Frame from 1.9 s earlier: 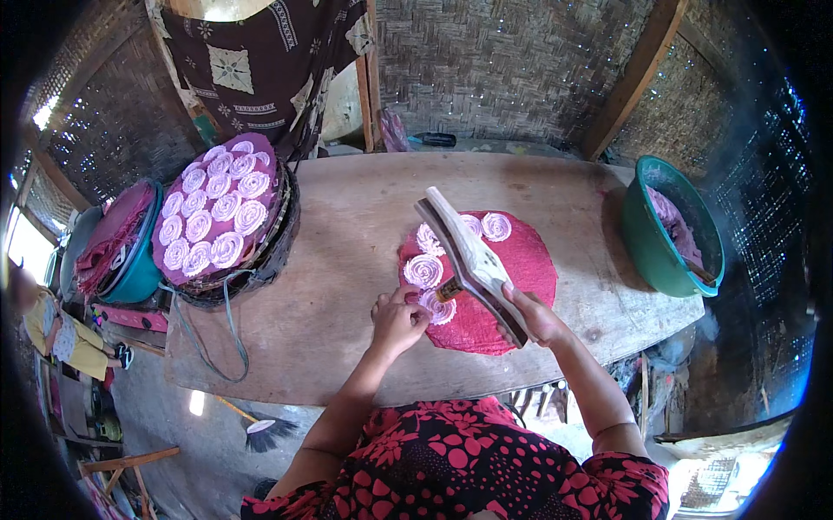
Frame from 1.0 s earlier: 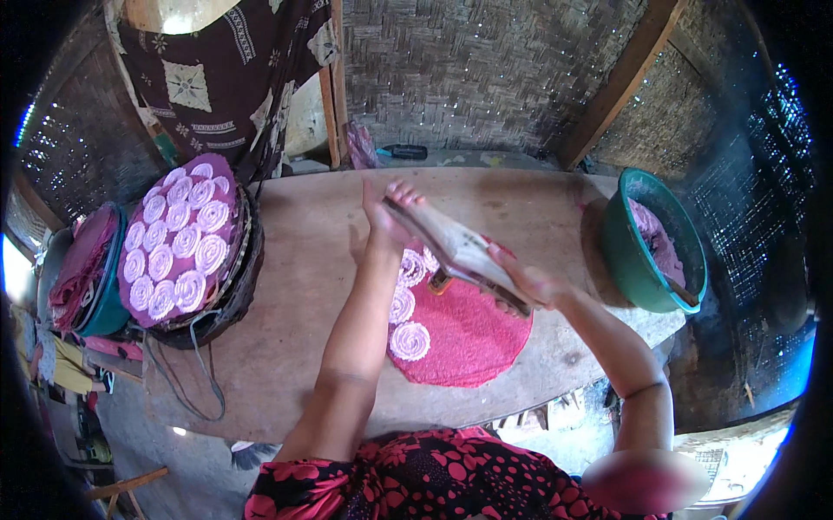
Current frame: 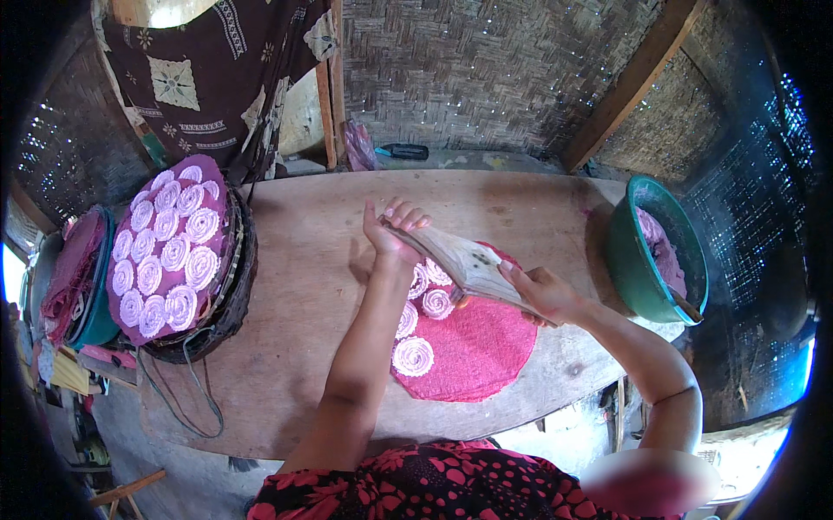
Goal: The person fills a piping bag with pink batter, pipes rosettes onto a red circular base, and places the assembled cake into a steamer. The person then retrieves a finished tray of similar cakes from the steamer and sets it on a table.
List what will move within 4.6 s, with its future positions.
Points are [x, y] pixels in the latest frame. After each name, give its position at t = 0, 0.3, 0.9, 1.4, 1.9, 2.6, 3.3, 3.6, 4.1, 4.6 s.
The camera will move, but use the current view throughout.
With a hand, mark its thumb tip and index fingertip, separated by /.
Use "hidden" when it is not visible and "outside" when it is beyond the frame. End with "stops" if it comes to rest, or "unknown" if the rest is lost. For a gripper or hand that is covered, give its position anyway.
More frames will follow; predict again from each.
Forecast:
wooden press handle with brass barrel: [461, 291] [456, 268] [457, 265] [446, 264] [476, 267] [465, 326] [421, 444] [467, 389] [593, 406] [692, 253]
wooden press handle with plunger: [474, 264] [470, 249] [480, 244] [468, 246] [506, 254] [511, 312] [451, 451] [546, 467] [659, 408] [705, 238]
wooden-handled batter spatula: [685, 305] [685, 305] [685, 305] [685, 305] [685, 305] [685, 305] [685, 305] [685, 305] [685, 305] [698, 289]
left hand: [364, 196]/[384, 214] [367, 169]/[388, 195] [425, 236]/[430, 248] [418, 252]/[417, 258] [413, 306]/[417, 300] [463, 353]/[468, 304] [479, 470]/[486, 444] [494, 449]/[495, 446] [589, 426]/[597, 414] [692, 237]/[696, 221]
right hand: [503, 266]/[517, 310] [495, 258]/[502, 284] [513, 254]/[503, 289] [497, 260]/[488, 289] [534, 271]/[512, 302] [557, 348]/[521, 363] [475, 414]/[481, 414] outside [656, 403]/[668, 391] [700, 258]/[702, 239]

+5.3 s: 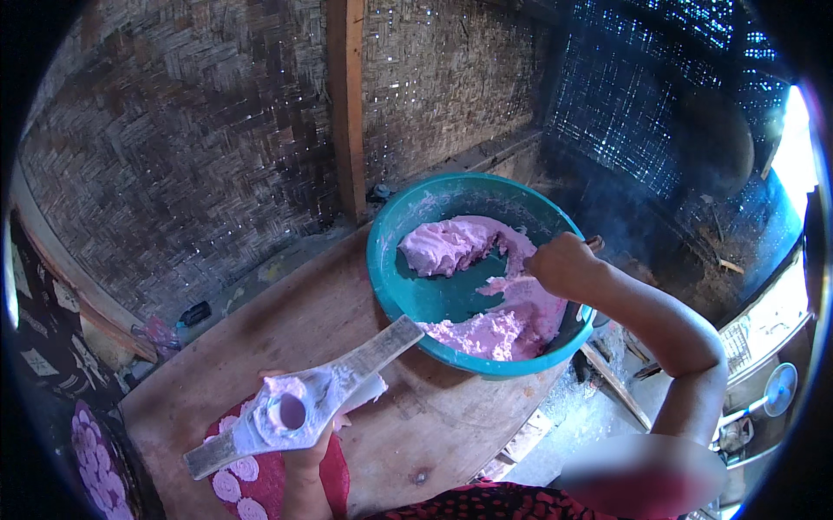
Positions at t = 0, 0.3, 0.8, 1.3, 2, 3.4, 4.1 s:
wooden press handle with brass barrel: [292, 411] [282, 425] [289, 405] [419, 295] [435, 298] [411, 241] [333, 267]
wooden press handle with plunger: [357, 394] [356, 400] [353, 406] [271, 305] [284, 327] [278, 330] [238, 357]
wooden-handled batter spatula: [573, 253] [534, 310] [546, 335] [603, 323] [547, 369] [513, 345] [448, 404]
left hand: [327, 410]/[295, 380] [329, 388]/[297, 388] [335, 394]/[316, 377] [406, 282]/[390, 275] [439, 310]/[437, 282] [432, 242]/[421, 219] [354, 272]/[329, 246]
right hand: [545, 276]/[545, 277] [538, 306]/[535, 304] [544, 334]/[543, 332] [609, 326]/[592, 318] [551, 350]/[537, 325] [498, 341]/[498, 303] [456, 392]/[441, 360]

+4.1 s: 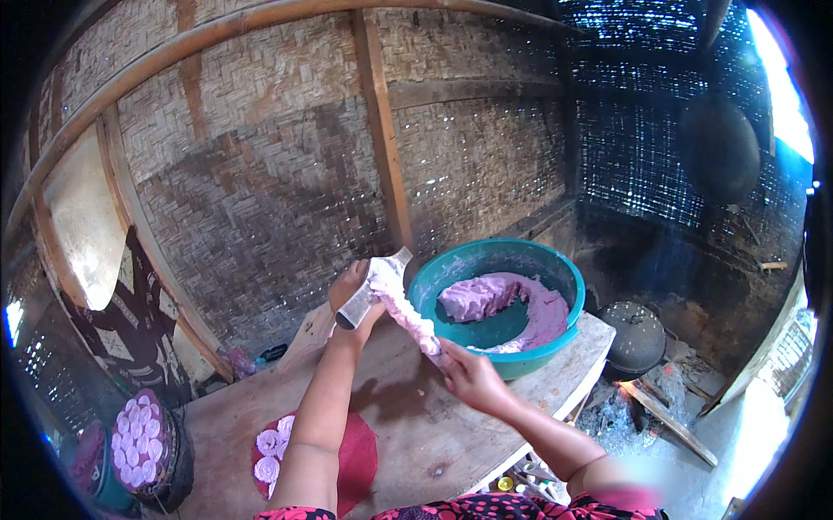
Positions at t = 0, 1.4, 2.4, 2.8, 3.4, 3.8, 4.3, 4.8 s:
wooden press handle with brass barrel: [377, 283] [254, 452] [282, 481] [269, 443] [295, 444] [307, 434] [276, 435] [141, 464]
wooden press handle with plunger: [314, 331] [383, 454] [294, 457] [271, 414] [306, 424] [318, 417] [285, 414] [149, 450]
wooden-handled batter spatula: [426, 338] [539, 338] stops
left hand: [390, 288]/[375, 270] [277, 452]/[269, 443] [291, 511]/[297, 491] [192, 349]/[242, 338] [246, 384]/[265, 381] [252, 374]/[268, 372] [218, 383]/[226, 380] [97, 465]/[131, 460]
right hand: [448, 358]/[440, 339] [377, 425]/[353, 437] [298, 488]/[299, 485] [332, 417]/[290, 458] [326, 435]/[335, 459] [355, 416]/[348, 446] [312, 434]/[303, 452] [321, 450]/[317, 444]

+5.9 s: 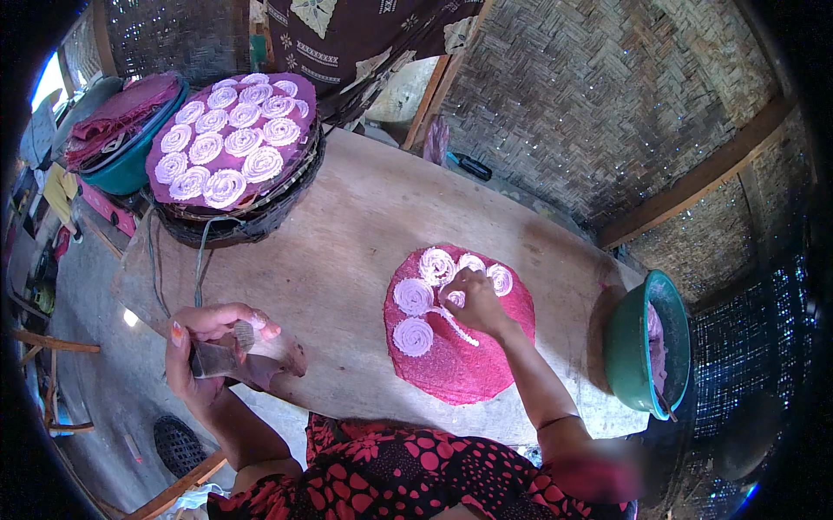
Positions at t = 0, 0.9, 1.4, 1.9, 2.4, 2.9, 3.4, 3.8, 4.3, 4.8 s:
wooden press handle with brass barrel: [250, 369] [239, 378] [243, 370] [247, 369] [257, 362] [251, 361] [251, 359] [256, 358] [254, 359] [316, 366]
wooden press handle with plunger: [267, 344] [254, 351] [259, 344] [265, 346] [285, 342] [278, 342] [278, 339] [284, 338] [286, 340] [351, 405]
strand of pink batter: [454, 325] [441, 329] [441, 324] [440, 324] [440, 328] [460, 318] [468, 311] [468, 309] [471, 297] hidden
left hand: [166, 325]/[240, 316] [155, 335]/[222, 323] [159, 329]/[223, 316] [161, 328]/[220, 316] [162, 308]/[225, 296] [155, 305]/[220, 296] [150, 302]/[216, 294] [159, 301]/[223, 293] [156, 307]/[217, 301] [128, 279]/[205, 361]
right hand: [446, 304]/[445, 298] [452, 301]/[446, 293] [454, 294]/[451, 285] [460, 296]/[450, 288] [468, 347]/[470, 341] [481, 325]/[485, 322] [474, 314]/[474, 304] [478, 304]/[477, 302] [472, 300]/[473, 294] [672, 307]/[676, 304]

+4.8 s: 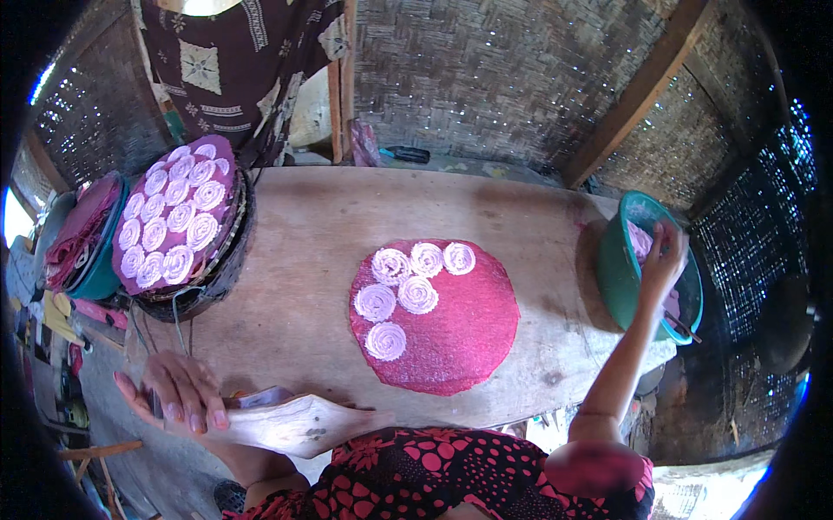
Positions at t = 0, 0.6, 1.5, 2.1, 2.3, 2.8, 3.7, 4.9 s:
wooden press handle with brass barrel: [267, 398] [454, 334] [436, 349] [423, 357] [417, 349] [418, 364] [444, 317] [471, 291]
wooden press handle with plunger: [307, 425] [496, 303] [464, 323] [447, 332] [438, 326] [441, 339] [460, 295] [492, 274]
left hand: [110, 367]/[176, 413] [375, 208]/[430, 212] [340, 253]/[377, 250] [333, 252]/[360, 261] [322, 248]/[344, 260] [320, 254]/[336, 272] [357, 238]/[387, 239] [393, 205]/[432, 217]
right hand: [649, 229]/[653, 224] [532, 327]/[490, 357] [505, 344]/[505, 382] [499, 334]/[470, 371] [472, 322]/[428, 345] [431, 364]/[416, 347] [479, 289]/[478, 332] [509, 300]/[513, 316]

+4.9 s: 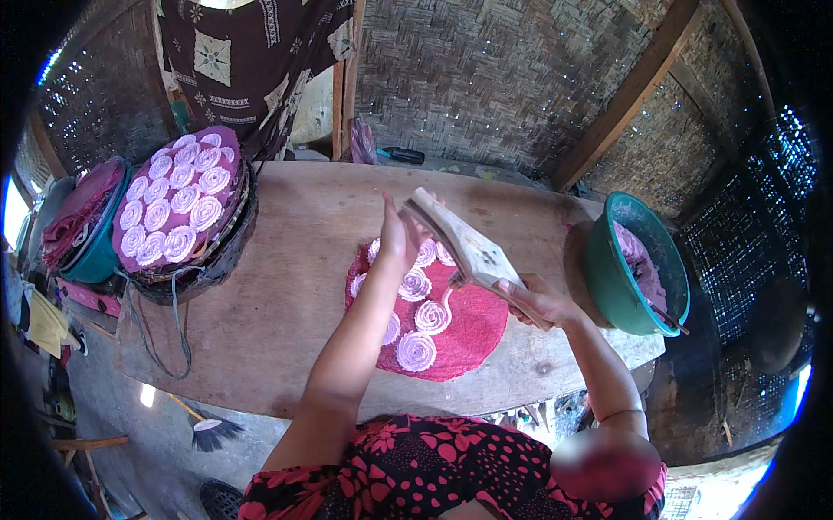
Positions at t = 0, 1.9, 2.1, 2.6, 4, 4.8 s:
wooden press handle with brass barrel: [465, 276] [478, 287] [469, 292] [425, 327] [534, 186] [545, 258]
wooden press handle with plunger: [484, 259] [502, 277] [497, 281] [411, 307] [604, 234] [576, 287]
wooden-handled batter spatula: [669, 320] [669, 320] [669, 320] [669, 320] [669, 320] [668, 274]
left hand: [391, 195]/[427, 209] [408, 329]/[409, 314] [435, 314]/[430, 279] [425, 359]/[423, 346] [559, 190]/[557, 179] [557, 267]/[554, 246]
right hand: [501, 282]/[504, 301] [515, 309]/[508, 323] [520, 311]/[501, 328] [469, 268]/[472, 274] [643, 252]/[634, 252] [662, 290]/[662, 288]

